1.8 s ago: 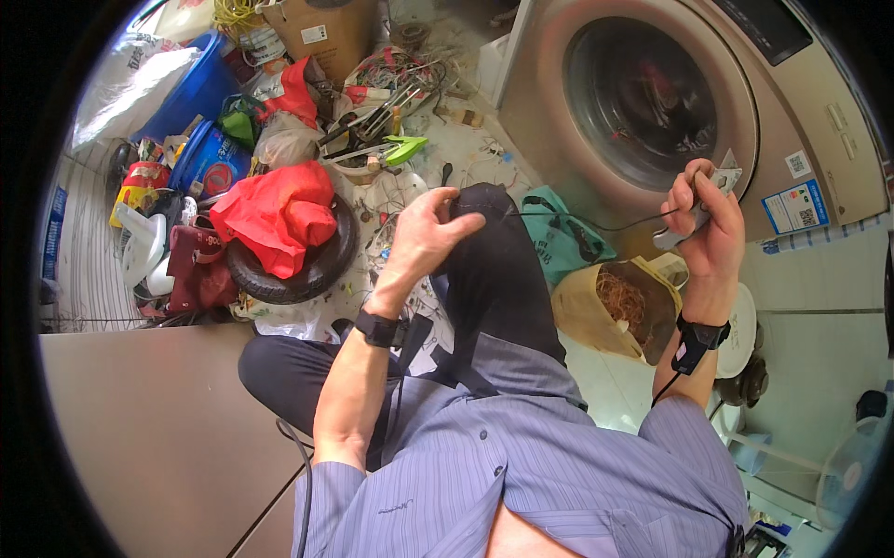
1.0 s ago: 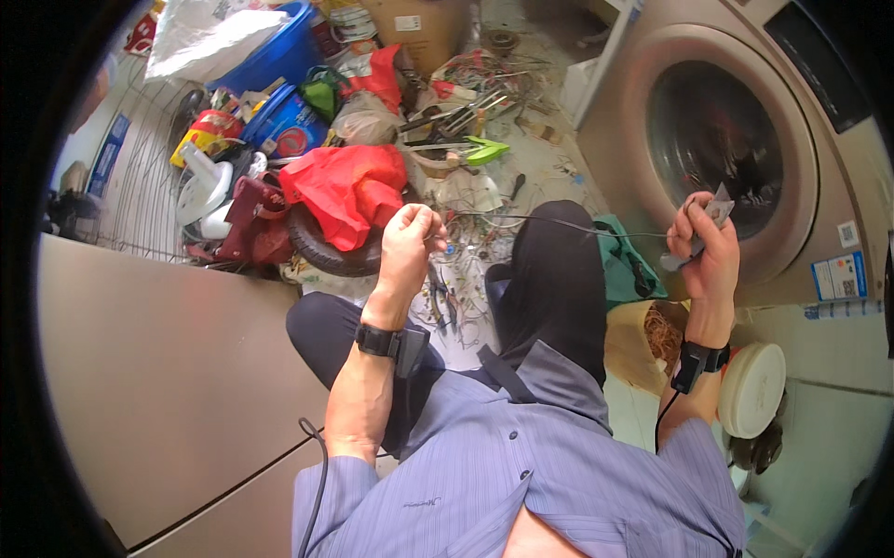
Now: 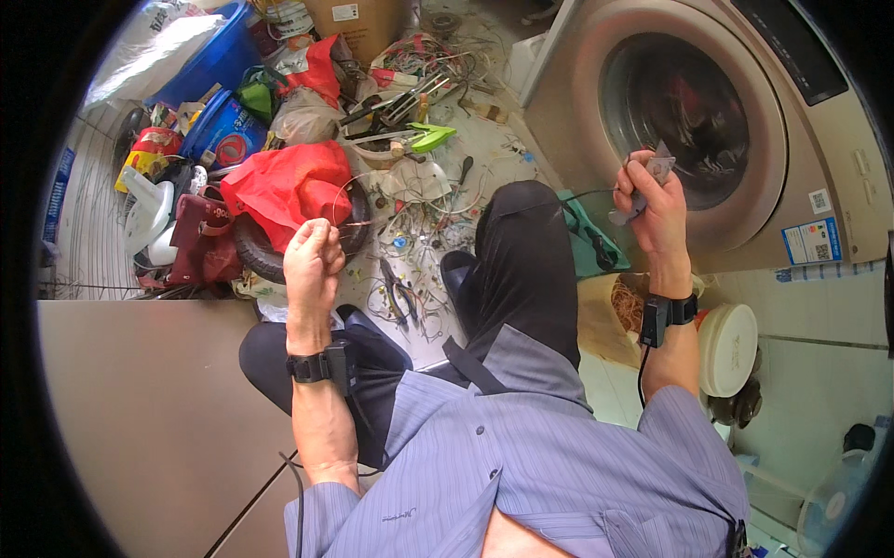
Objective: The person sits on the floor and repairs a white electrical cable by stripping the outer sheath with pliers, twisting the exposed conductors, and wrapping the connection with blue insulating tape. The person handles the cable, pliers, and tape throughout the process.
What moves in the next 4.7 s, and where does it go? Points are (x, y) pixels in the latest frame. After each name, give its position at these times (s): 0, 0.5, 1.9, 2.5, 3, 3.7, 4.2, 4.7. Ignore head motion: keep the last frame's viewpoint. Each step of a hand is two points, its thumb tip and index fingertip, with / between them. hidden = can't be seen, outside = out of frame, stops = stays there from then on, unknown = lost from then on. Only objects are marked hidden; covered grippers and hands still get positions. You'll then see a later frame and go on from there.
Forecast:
silver utility knife: (647, 183) (636, 206) (421, 239) (397, 248) (416, 215) (410, 227) (417, 212) (410, 224)
thin black-sheathed copper wire: (482, 209) (506, 206) (380, 229) (344, 245) (365, 223) (376, 228) (371, 226) (371, 236)
left hand: (320, 219)/(326, 225) (331, 215)/(336, 224) (325, 169)/(329, 181) (226, 197)/(234, 213) (312, 234)/(313, 235) (365, 234)/(373, 240) (352, 233)/(360, 237) (352, 229)/(348, 210)
right hand: (634, 165)/(630, 164) (618, 186)/(610, 173) (414, 266)/(410, 245) (376, 264)/(377, 261) (387, 227)/(386, 226) (383, 247)/(383, 249) (387, 225)/(388, 229) (384, 235)/(385, 239)

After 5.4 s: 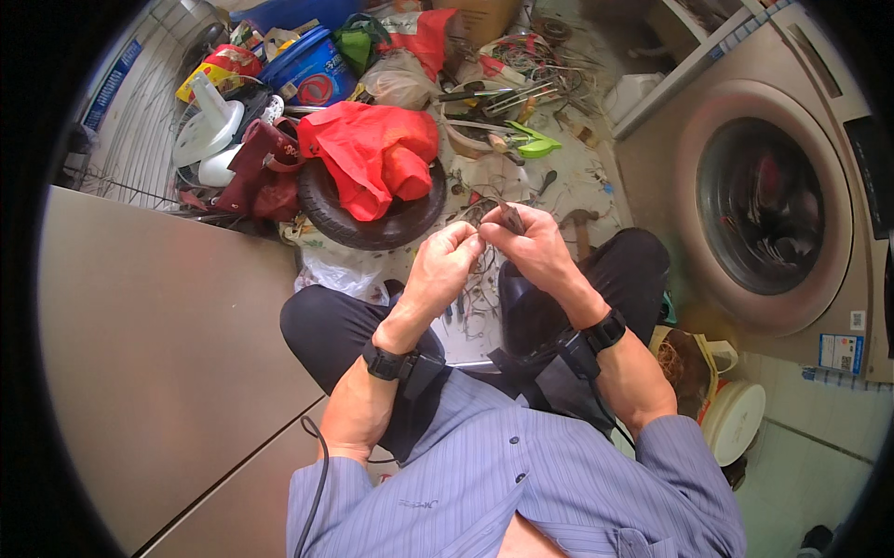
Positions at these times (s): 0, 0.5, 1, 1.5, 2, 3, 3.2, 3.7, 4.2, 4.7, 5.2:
silver utility knife: (513, 222) (514, 222) (526, 217) (521, 219) (556, 188) (622, 159) (600, 162) (544, 233) (536, 215) (603, 150) (661, 123)
thin black-sheathed copper wire: (479, 223) (487, 217) (493, 216) (497, 222) (516, 232) (503, 199) (484, 227) (492, 240) (499, 233) (517, 228) (524, 229)
left hand: (479, 239)/(479, 253) (488, 241)/(484, 257) (486, 236)/(483, 251) (490, 221)/(492, 238) (488, 246)/(487, 262) (345, 238)/(364, 263) (337, 179)/(352, 202) (449, 260)/(443, 263) (474, 262)/(458, 272) (438, 307)/(421, 324) (380, 361)/(364, 379)
right hand: (485, 229)/(483, 229) (493, 209)/(495, 216) (506, 203)/(506, 208) (503, 205)/(505, 214) (551, 159)/(549, 164) (626, 129)/(622, 132) (586, 150)/(586, 161) (530, 247)/(540, 232) (528, 221)/(533, 211) (585, 152)/(596, 159) (644, 118)/(646, 129)

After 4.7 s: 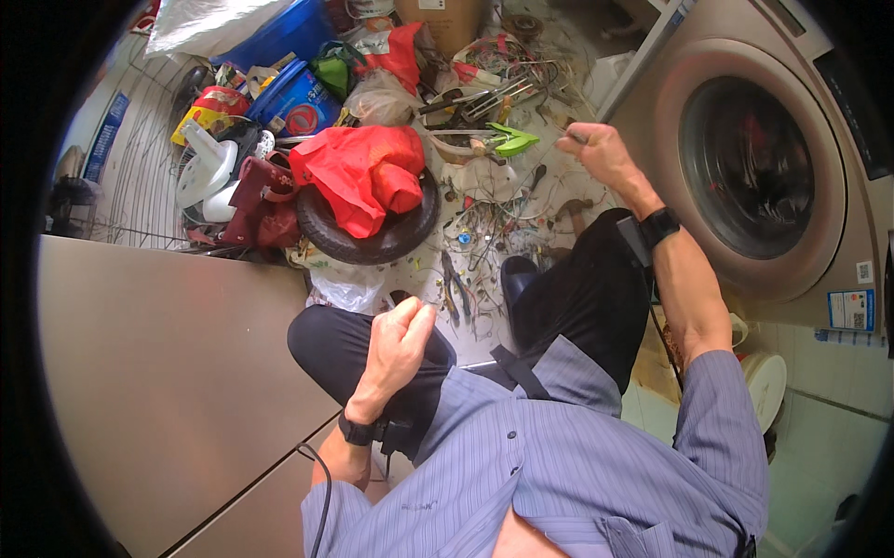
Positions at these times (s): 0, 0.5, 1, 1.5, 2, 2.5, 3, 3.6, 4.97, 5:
silver utility knife: (576, 137) (634, 100) (632, 108) (543, 201) (534, 164) (522, 173) (579, 111) (593, 98) (560, 110) (564, 107)
thin black-sheathed copper wire: (496, 226) (503, 226) (493, 190) (428, 200) (460, 189) (498, 218) (517, 225) (440, 211) (521, 187) (521, 194)
left hand: (428, 310)/(414, 327) (380, 365)/(368, 383) (353, 307)/(352, 333) (304, 204)/(297, 218) (388, 173)/(409, 192) (490, 253)/(485, 252) (447, 354)/(445, 355) (280, 288)/(287, 295) (470, 302)/(468, 301) (466, 313)/(465, 313)
right hand: (558, 142)/(570, 147) (616, 98)/(621, 109) (637, 73)/(625, 77) (543, 214)/(548, 204) (517, 158)/(512, 166) (515, 147)/(514, 144) (585, 81)/(583, 76) (588, 123)/(571, 123) (566, 83)/(562, 77) (573, 78)/(569, 73)

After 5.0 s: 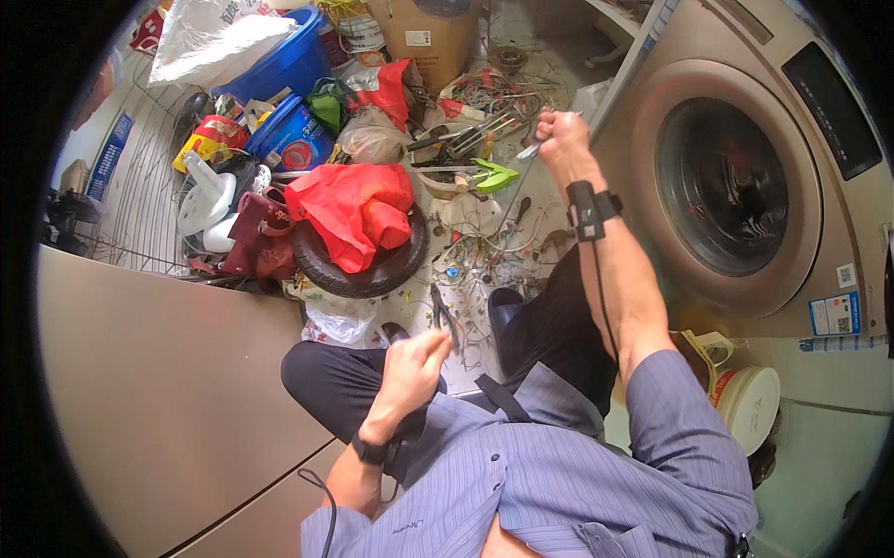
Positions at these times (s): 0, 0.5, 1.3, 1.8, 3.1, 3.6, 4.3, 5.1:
silver utility knife: (541, 142) (594, 82) (522, 148) (497, 178) (576, 157) (413, 174) (338, 268) (473, 187)
thin black-sheathed copper wire: (499, 230) (481, 243) (419, 242) (423, 256) (366, 283) (255, 266) (258, 252) (457, 190)
left hand: (448, 344)/(447, 344) (368, 409)/(376, 416) (316, 295)/(328, 302) (334, 252)/(343, 276) (275, 272)/(284, 282) (197, 277)/(205, 288) (223, 256)/(234, 259) (462, 213)/(461, 186)
right hand: (549, 114)/(545, 108) (599, 49)/(590, 46) (518, 113)/(497, 109) (477, 157)/(463, 172) (586, 120)/(572, 126) (393, 188)/(388, 185) (316, 309)/(304, 281) (460, 184)/(465, 183)

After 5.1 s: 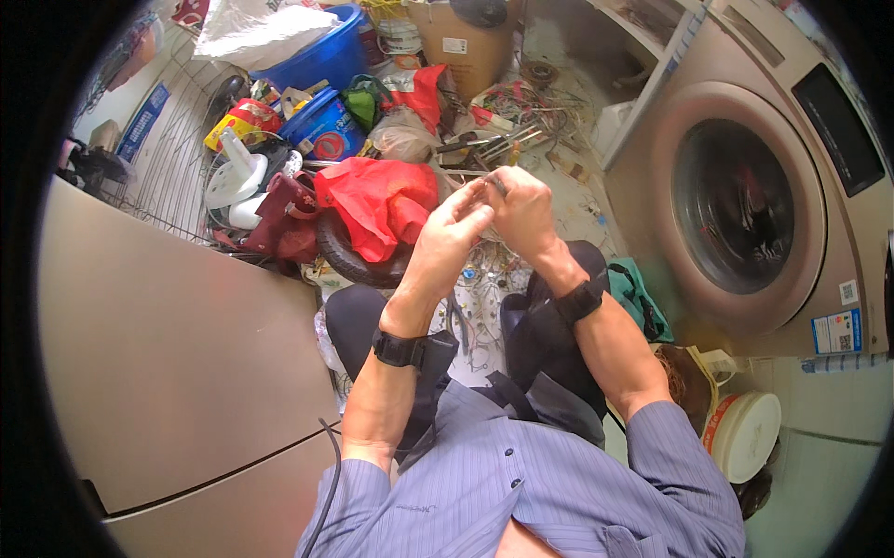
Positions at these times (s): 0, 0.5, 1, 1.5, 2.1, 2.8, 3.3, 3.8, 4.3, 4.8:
silver utility knife: (497, 186) (520, 202) (715, 238) (752, 348) (715, 380) (588, 292) (620, 259) (628, 268) (616, 263) (637, 272)
thin black-sheathed copper wire: (482, 188) (501, 205) (675, 233) (722, 333) (670, 377) hidden hidden hidden hidden hidden
white electrical cable: hidden hidden hidden hidden hidden hidden (513, 245) (513, 245) (513, 245) (501, 260)
left hand: (486, 207)/(486, 183) (473, 219)/(490, 209) (560, 338)/(578, 317) (567, 299)/(589, 279) (446, 209)/(443, 197) (435, 238)/(431, 236) (462, 326)/(460, 328) (485, 316)/(479, 319) (489, 314)/(490, 319) (483, 301)/(484, 308)
right hand: (486, 182)/(491, 181) (526, 200)/(527, 198) (691, 226)/(687, 226) (739, 337)/(743, 333) (710, 382)/(715, 377) (567, 292)/(566, 289) (599, 252)/(602, 246) (610, 262)/(609, 253) (597, 257)/(602, 246) (612, 261)/(623, 252)

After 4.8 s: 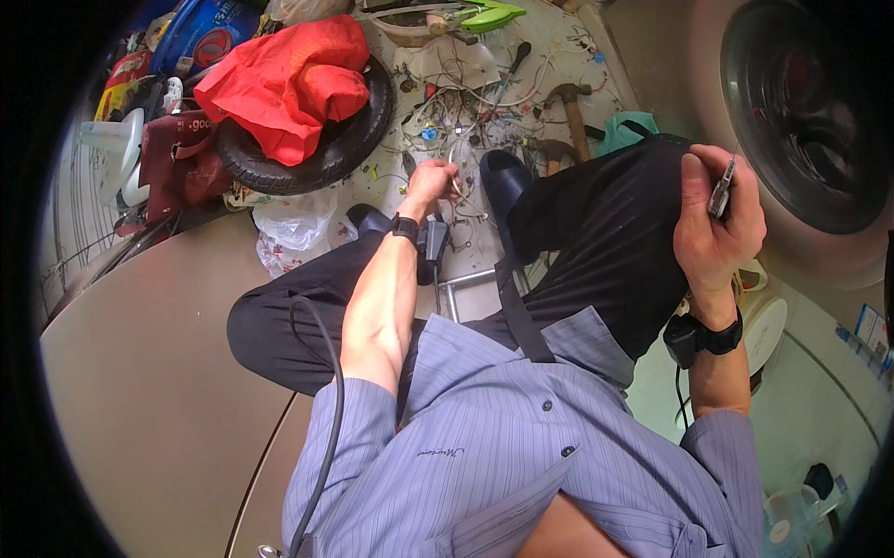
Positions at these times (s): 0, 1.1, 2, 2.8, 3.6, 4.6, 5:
silver utility knife: (722, 190) (566, 99) hidden hidden outside (450, 203) (460, 143)
white electrical cable: (475, 119) (493, 62) (613, 20) (538, 5) (456, 137) (340, 176) (343, 142)
left hand: (455, 167)/(457, 176) (479, 78)/(480, 97) (440, 172)/(435, 187) (327, 155)/(326, 159) (338, 147)/(342, 155) (258, 118)/(270, 123) (418, 178)/(421, 143)
right hand: (682, 158)/(702, 150) (541, 62)/(521, 91) unknown

